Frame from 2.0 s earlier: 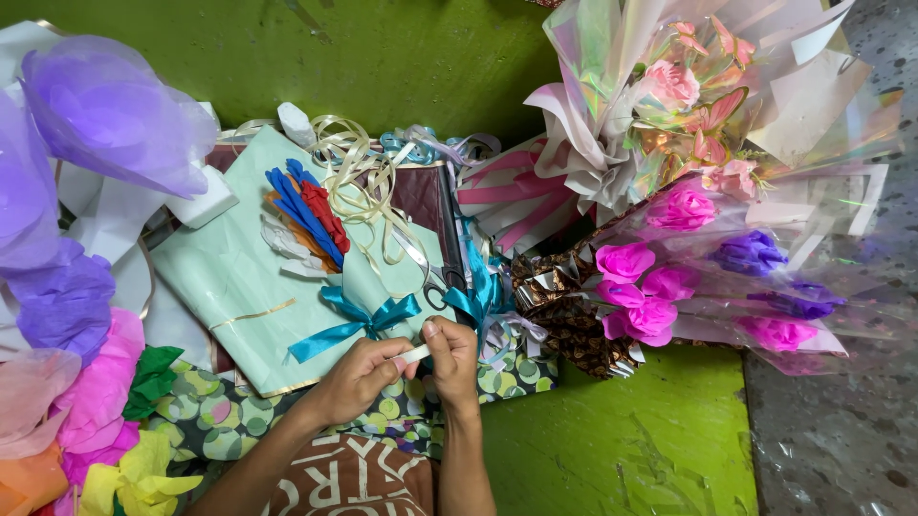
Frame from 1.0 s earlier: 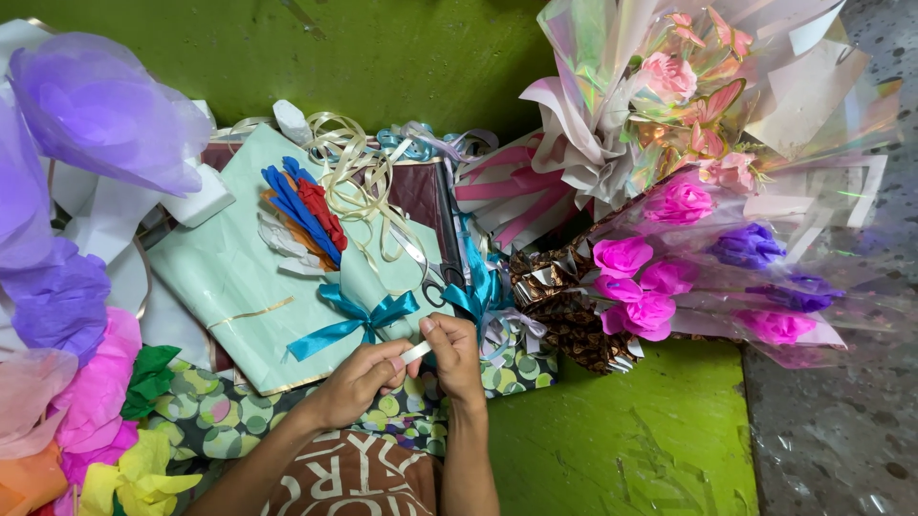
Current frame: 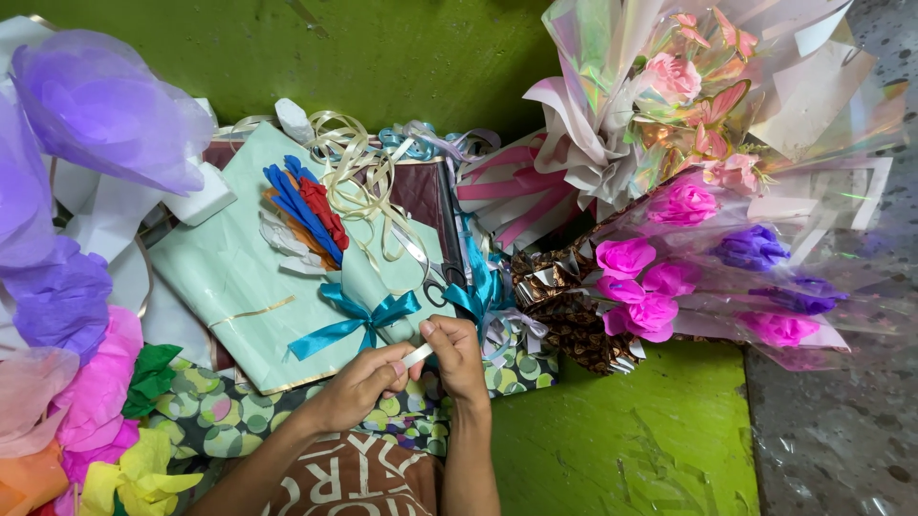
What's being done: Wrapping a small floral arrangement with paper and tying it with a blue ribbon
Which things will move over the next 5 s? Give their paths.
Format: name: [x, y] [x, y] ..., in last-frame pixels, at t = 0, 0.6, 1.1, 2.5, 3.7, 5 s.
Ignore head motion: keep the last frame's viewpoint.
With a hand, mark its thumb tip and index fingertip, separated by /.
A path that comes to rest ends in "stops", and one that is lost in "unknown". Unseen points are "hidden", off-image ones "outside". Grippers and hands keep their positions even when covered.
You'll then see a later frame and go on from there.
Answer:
roll of clear tape: [417, 355] [417, 354] [415, 353] [412, 356] [423, 300] [406, 313]
left hand: [406, 363]/[412, 383] [407, 357]/[411, 381] [403, 355]/[414, 378] [398, 360]/[405, 383] [394, 317]/[399, 308] [384, 347]/[384, 344]
right hand: [422, 323]/[436, 357] [422, 325]/[418, 363] [419, 325]/[412, 366] [414, 328]/[404, 369] [401, 336]/[405, 330] [395, 336]/[391, 321]

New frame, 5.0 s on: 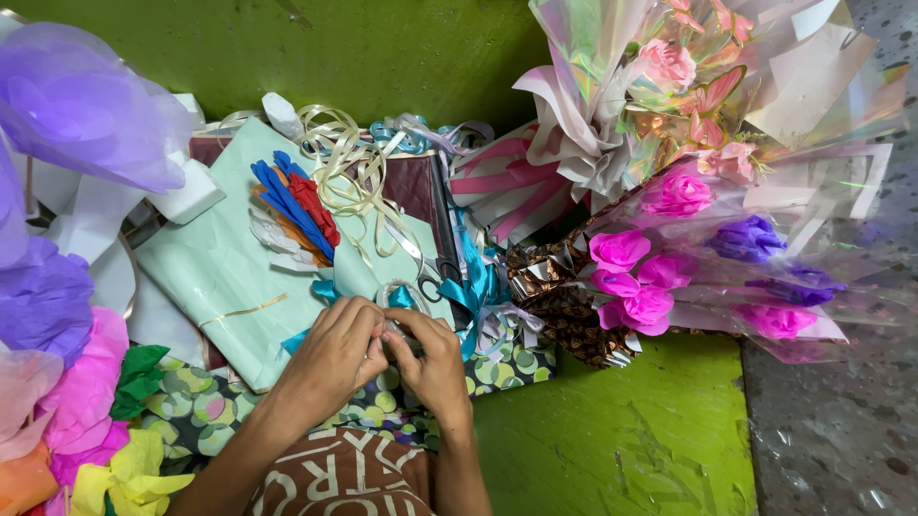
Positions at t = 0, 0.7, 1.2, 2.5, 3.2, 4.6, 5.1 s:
roll of clear tape: [399, 308] [388, 327] [395, 331] [429, 346] [433, 342] [417, 316] [395, 305]
black-handled scissors: [426, 264] [426, 264] [426, 264] [426, 264] [426, 264] [458, 280] [483, 296]
left hand: [376, 343]/[376, 340] [397, 338]/[390, 305] [386, 318]/[396, 313] [423, 343]/[429, 339] [432, 336]/[434, 334] [410, 298]/[415, 299] [393, 272]/[398, 273]
right hand: [387, 332]/[383, 317] [398, 328]/[392, 318] [397, 329]/[394, 317] [422, 334]/[421, 321] [420, 341]/[434, 331] [478, 320]/[490, 306] [463, 326]/[504, 295]

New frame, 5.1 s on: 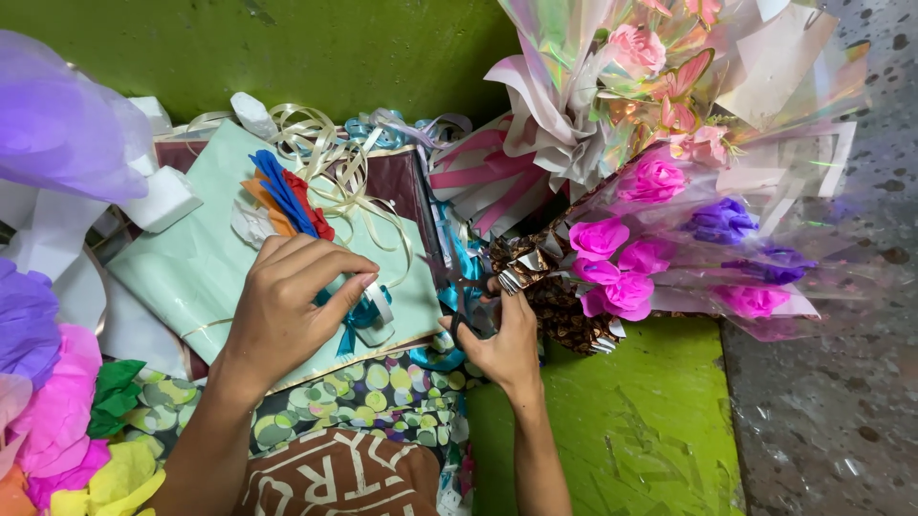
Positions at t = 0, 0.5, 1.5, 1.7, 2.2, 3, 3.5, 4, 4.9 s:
roll of clear tape: [373, 305] [369, 292] [356, 265] [358, 264] [370, 261] [377, 265] [398, 255] [384, 258] [384, 258]
black-handled scissors: [465, 291] [429, 282] [401, 292] [405, 283] [441, 288] [443, 279] [452, 269] [446, 267] [433, 260]
left hand: [369, 273]/[374, 273] [364, 269]/[373, 266] [359, 287]/[368, 286] [369, 301]/[376, 306] [370, 282]/[378, 285] [375, 270]/[384, 273] [372, 257]/[382, 259] [356, 286]/[362, 277] [366, 312]/[373, 297]
right hand: [446, 321]/[486, 289] [449, 316]/[455, 267] [349, 308]/[373, 301] [361, 296]/[380, 298] [403, 334]/[433, 295] [458, 312]/[468, 291] [456, 305]/[470, 298] [450, 293]/[466, 285] [364, 325]/[369, 314]

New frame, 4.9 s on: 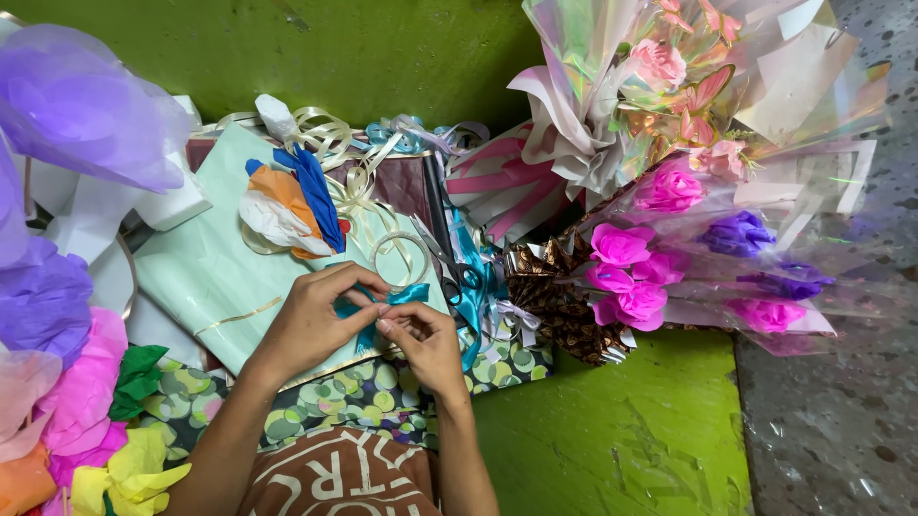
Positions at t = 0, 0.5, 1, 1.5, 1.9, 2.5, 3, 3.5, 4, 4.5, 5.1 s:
left hand: [382, 309]/[390, 293] [364, 313]/[387, 296] [378, 299]/[366, 302] [372, 311]/[371, 304] [370, 315]/[367, 293] [368, 314]/[368, 283] [368, 300]/[368, 279] [379, 300]/[374, 290] [378, 307]/[373, 290] [376, 299]/[380, 298] [365, 277]/[364, 278]
right hand: [378, 322]/[383, 312] [438, 316]/[439, 314] [409, 321]/[404, 330] [384, 298]/[381, 315] [381, 300]/[383, 318] [382, 306]/[383, 322] [386, 307]/[388, 321] [385, 308]/[388, 322] [386, 307]/[389, 322] [387, 307]/[388, 320] [384, 305]/[380, 312]

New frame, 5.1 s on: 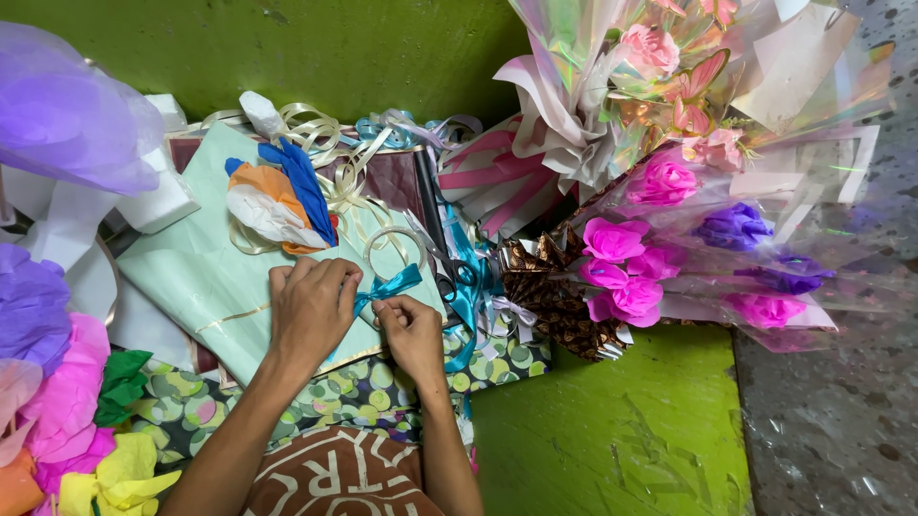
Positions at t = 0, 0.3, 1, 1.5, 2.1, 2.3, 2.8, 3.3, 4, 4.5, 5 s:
left hand: [355, 277]/[355, 277] [353, 277]/[352, 277] [357, 287]/[350, 277] [343, 271]/[336, 256] [346, 271]/[338, 262] [346, 271]/[339, 262] [347, 270]/[340, 264] [368, 300]/[340, 272] [369, 299]/[342, 274] [357, 282]/[302, 267] [359, 286]/[351, 271]
right hand: [377, 304]/[372, 312] [375, 303]/[372, 309] [374, 300]/[374, 305] [375, 314]/[374, 309] [381, 312]/[402, 306] [382, 311]/[408, 309] [400, 323]/[415, 314] [418, 307]/[406, 315] [392, 330]/[398, 322] [381, 329]/[381, 337] [380, 360]/[407, 352]

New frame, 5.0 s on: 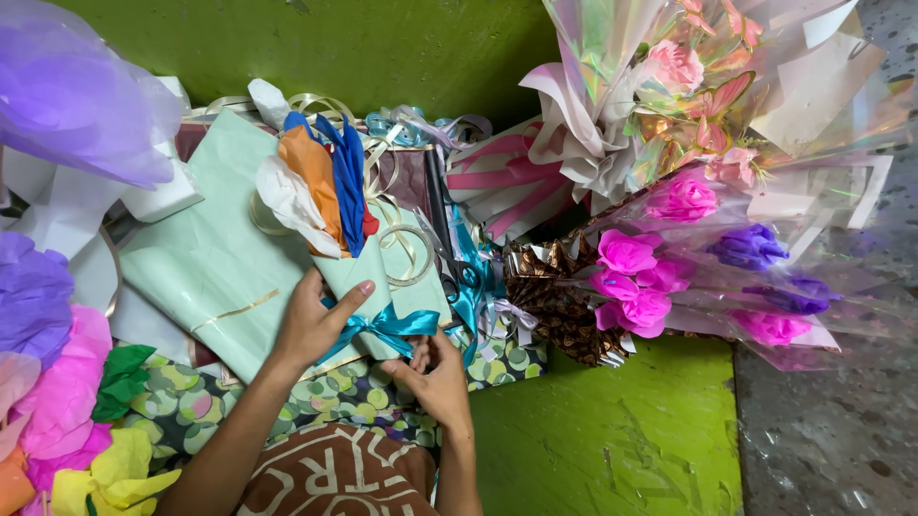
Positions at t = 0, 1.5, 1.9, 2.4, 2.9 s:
small paper flower bouquet in mint wrap with blue bow: [341, 247] [389, 258] [337, 239] [327, 235] [329, 248]
left hand: [368, 287]/[358, 271] [393, 370]/[369, 263] [401, 337]/[351, 255] [375, 298]/[341, 254] [370, 308]/[338, 266]
right hand: [383, 361]/[411, 354] [417, 300]/[412, 303] [393, 330]/[427, 308] [379, 320]/[397, 296] [368, 329]/[387, 309]

